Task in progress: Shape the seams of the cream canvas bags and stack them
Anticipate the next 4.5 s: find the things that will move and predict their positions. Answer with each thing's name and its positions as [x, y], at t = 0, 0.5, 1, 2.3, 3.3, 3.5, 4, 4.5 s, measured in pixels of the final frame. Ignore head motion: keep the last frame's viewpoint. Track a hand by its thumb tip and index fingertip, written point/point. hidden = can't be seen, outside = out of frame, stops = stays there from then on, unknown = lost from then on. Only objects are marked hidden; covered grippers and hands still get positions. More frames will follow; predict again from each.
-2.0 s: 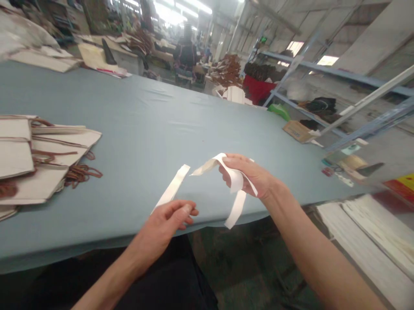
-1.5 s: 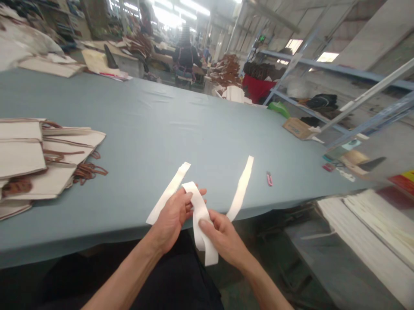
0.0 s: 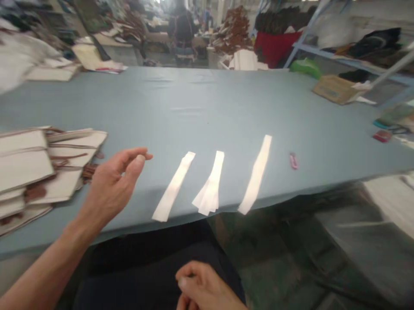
cream canvas bag with brown lining: [23, 160] [23, 160] outside outside outside hidden hidden outside
left hand: [150, 160]/[154, 157] outside/[44, 303] outside/[27, 279] outside outside outside outside outside
right hand: [179, 276]/[180, 281] [62, 270]/[82, 265] [29, 186]/[26, 184] unknown

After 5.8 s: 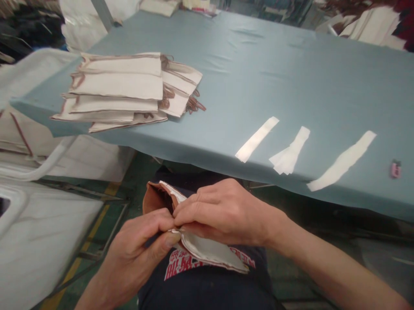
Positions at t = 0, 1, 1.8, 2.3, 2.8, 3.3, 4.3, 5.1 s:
cream canvas bag with brown lining: [192, 237] [192, 240] [168, 206] [179, 206] [191, 200] [196, 216] [213, 217] [214, 196]
left hand: [179, 229]/[177, 247] [176, 224]/[171, 243] [158, 203]/[169, 220] [179, 195]/[178, 213] [195, 194]/[197, 210] [188, 196]/[198, 209] [212, 192]/[216, 205] [212, 193]/[206, 197]
right hand: [179, 227]/[173, 231] [177, 212]/[188, 217] [175, 220]/[186, 210] [184, 204]/[191, 207] [208, 204]/[207, 203] [224, 216]/[211, 220] [221, 208]/[230, 222] [224, 199]/[228, 209]

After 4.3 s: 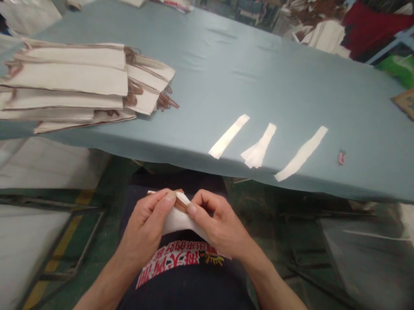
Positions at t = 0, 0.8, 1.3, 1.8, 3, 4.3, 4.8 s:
cream canvas bag with brown lining: [179, 217] [183, 196] [182, 192] [175, 186] [206, 181] [176, 162] [191, 169]
single white fabric strip: [229, 136] [229, 136] [229, 136] [229, 136] [232, 132] [236, 130] [246, 115]
left hand: [178, 192]/[185, 204] [181, 193]/[178, 197] unknown
right hand: [186, 207]/[196, 220] [191, 198]/[195, 207] [190, 199]/[190, 203] [186, 196]/[188, 198] [227, 144]/[222, 151] [257, 89]/[257, 92] [276, 79]/[271, 83]

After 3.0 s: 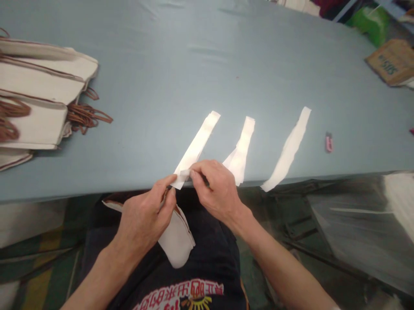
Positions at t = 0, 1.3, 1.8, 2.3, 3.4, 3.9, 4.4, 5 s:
cream canvas bag with brown lining: [171, 234] [128, 208] [151, 213] [176, 218] outside outside outside outside
single white fabric strip: [197, 148] [209, 132] [217, 108] [241, 50] [57, 294] outside outside [118, 298]
left hand: [169, 190]/[174, 177] [177, 190]/[183, 175] unknown
right hand: [192, 171]/[188, 179] [222, 76]/[224, 80] [244, 57]/[239, 64] [262, 16]/[256, 28] unknown

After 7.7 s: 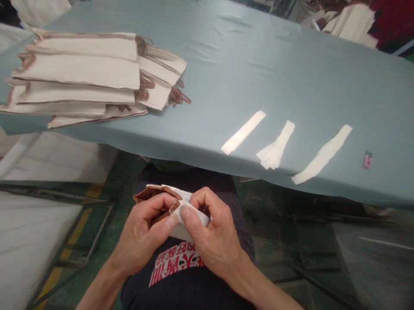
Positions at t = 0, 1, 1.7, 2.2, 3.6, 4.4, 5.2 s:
cream canvas bag with brown lining: [177, 214] [172, 220] [175, 215] [164, 218] [161, 282] [158, 262] [158, 244]
single white fabric strip: [193, 213] [190, 217] [191, 217] [183, 234] [178, 287] [176, 278] [169, 261]
left hand: [181, 214]/[180, 220] [171, 218]/[180, 228] [176, 214]/[175, 229] [176, 227]/[182, 237] [161, 223]/[165, 244] [163, 222]/[163, 244] [147, 210]/[161, 213]
right hand: [185, 205]/[194, 218] [181, 212]/[190, 222] [179, 214]/[189, 221] [171, 221]/[186, 227] [141, 280]/[143, 214] [182, 221]/[184, 232] [173, 208]/[181, 213]

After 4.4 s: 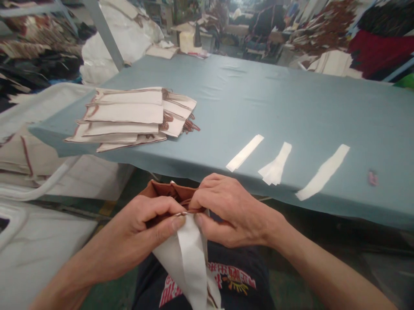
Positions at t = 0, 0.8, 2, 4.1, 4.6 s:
cream canvas bag with brown lining: [180, 245] [179, 235] [187, 235] [182, 221] [189, 243]
single white fabric strip: [193, 258] [187, 249] [195, 255] hidden [204, 276]
left hand: [183, 217]/[182, 237] [171, 210]/[180, 213] [179, 214]/[176, 226] unknown
right hand: [197, 216]/[199, 225] [190, 209]/[195, 213] [204, 213]/[201, 220] [195, 273]/[212, 280] [211, 229]/[210, 229]

